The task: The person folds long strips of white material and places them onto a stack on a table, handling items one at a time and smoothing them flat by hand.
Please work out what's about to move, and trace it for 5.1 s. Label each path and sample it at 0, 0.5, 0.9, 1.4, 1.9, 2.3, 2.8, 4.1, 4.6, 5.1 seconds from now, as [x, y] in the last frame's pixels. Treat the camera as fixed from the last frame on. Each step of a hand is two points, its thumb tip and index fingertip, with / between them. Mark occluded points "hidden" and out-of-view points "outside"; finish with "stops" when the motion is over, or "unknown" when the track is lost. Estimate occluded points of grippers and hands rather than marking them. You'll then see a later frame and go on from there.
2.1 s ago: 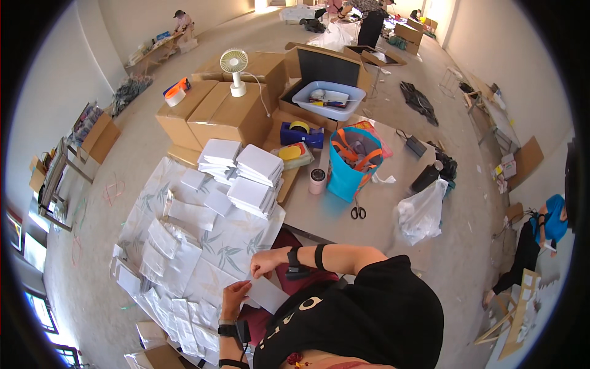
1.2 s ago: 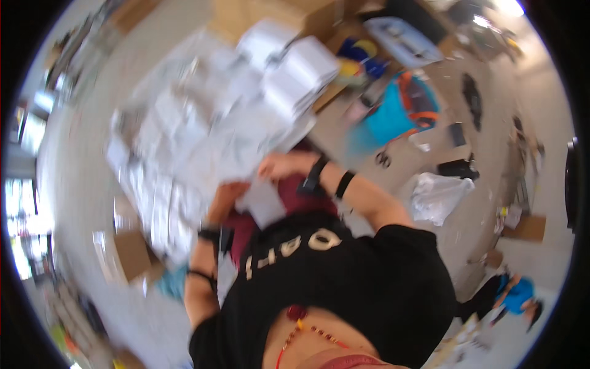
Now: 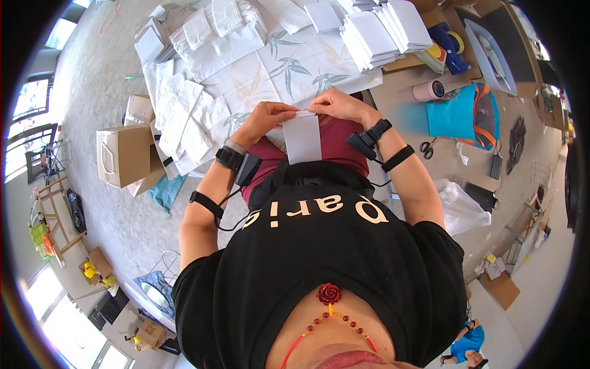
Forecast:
flat white rectangular packet: [302, 138] [302, 140] [302, 142] [302, 146] [302, 139] [304, 25] [325, 11] stops
bundle of long white strips: [182, 120] [182, 120] [182, 120] [182, 120] [182, 120] [182, 120] [182, 120] [186, 114] [169, 109] [163, 90]
left hand: [293, 115]/[297, 114] [292, 119]/[295, 113] [290, 127]/[295, 118] [285, 128]/[291, 120] [280, 128]/[282, 108] [265, 131]/[257, 115] [261, 129]/[257, 117] [167, 139]/[162, 137] [167, 139]/[165, 136] [158, 82]/[153, 82]
right hand: [309, 108]/[308, 116] [311, 116]/[308, 113] [312, 124]/[306, 116] [305, 129]/[303, 125] [300, 121]/[301, 115] [314, 34]/[312, 40] [303, 47]/[301, 48] [319, 109]/[316, 101] stops

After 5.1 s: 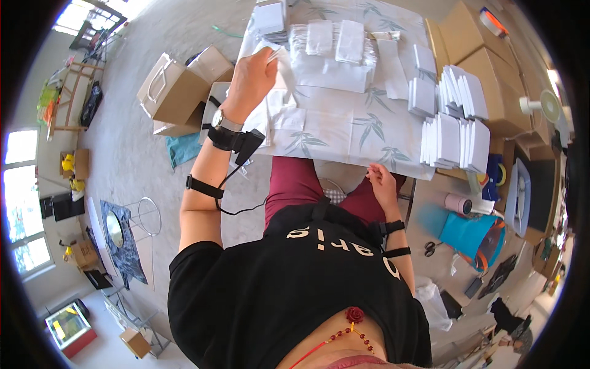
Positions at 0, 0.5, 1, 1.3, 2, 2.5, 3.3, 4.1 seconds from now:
bundle of long white strips: [279, 74] [364, 119] [357, 109] [366, 111] [362, 107] stops
left hand: [276, 62]/[270, 58] [333, 106]/[330, 105] [325, 98]/[321, 95] [334, 102]/[333, 90] [340, 119]/[339, 105] [327, 109]/[326, 100] [325, 104]/[325, 104] [334, 141]/[331, 134]
right hand: [371, 172]/[371, 165] [374, 166]/[375, 161] [372, 144]/[373, 130] [374, 148]/[378, 134] [373, 149]/[376, 134] [370, 140]/[371, 128] [367, 151]/[370, 137] [383, 134]/[382, 133]

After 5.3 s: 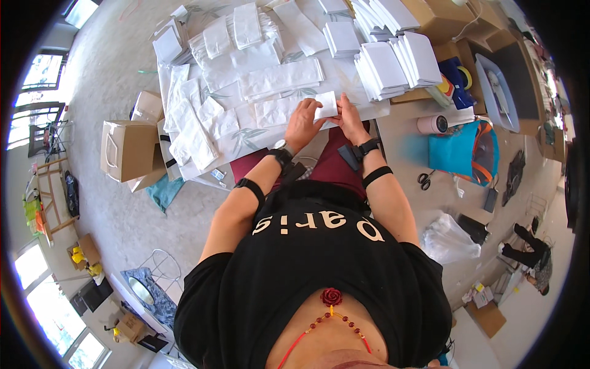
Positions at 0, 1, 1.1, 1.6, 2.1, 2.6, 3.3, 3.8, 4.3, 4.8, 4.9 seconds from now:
left hand: [321, 118]/[319, 106] [322, 107]/[320, 104] [322, 107]/[320, 104] [323, 107]/[321, 104] [323, 107]/[321, 106] [313, 104]/[312, 102] [306, 99]/[307, 100] [315, 105]/[314, 104] [322, 110]/[320, 106] [319, 108]/[317, 104] [317, 108]/[316, 105]
right hand: [343, 94]/[326, 100] [326, 107]/[326, 105] [326, 106]/[326, 106] [329, 105]/[329, 106] [327, 106]/[329, 104] [331, 106]/[332, 106] [324, 108]/[331, 101] [327, 105]/[331, 101] [337, 99]/[331, 104] [333, 102]/[332, 104] [333, 103]/[334, 105]

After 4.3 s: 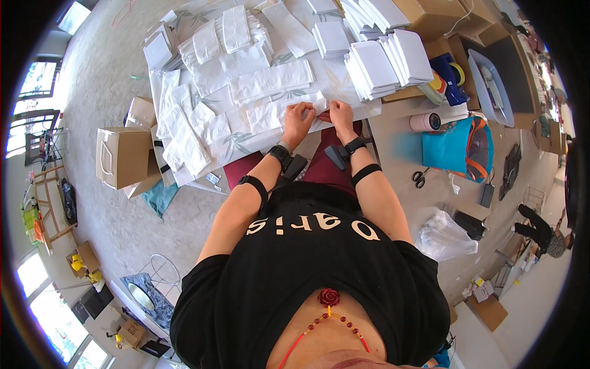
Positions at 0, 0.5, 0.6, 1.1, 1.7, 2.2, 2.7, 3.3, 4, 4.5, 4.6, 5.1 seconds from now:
long thin white strip: [280, 113] [281, 113] [280, 112] [278, 112] [269, 100] [213, 121] [224, 117] [252, 107] [274, 101] [304, 104] [306, 104] [309, 108]
long thin white strip: hidden hidden hidden hidden [296, 109] [277, 114] stops
left hand: [313, 112]/[311, 107] [310, 110]/[309, 106] [308, 109]/[308, 106] [315, 109]/[306, 98] [253, 96]/[255, 95] [180, 128]/[180, 125] [197, 116]/[201, 117] [262, 116]/[243, 101] [261, 127]/[236, 116] [268, 128]/[258, 113] [268, 129]/[260, 114] [267, 129]/[264, 117]
right hand: [329, 99]/[323, 105] [325, 103]/[324, 105] [325, 103]/[325, 106] [311, 103]/[320, 107] [318, 99]/[320, 110] [314, 102]/[314, 112] [293, 103]/[305, 91] [256, 96]/[262, 97] [299, 83]/[296, 85] [342, 90]/[340, 89] [345, 92]/[343, 92] [347, 99]/[349, 99]

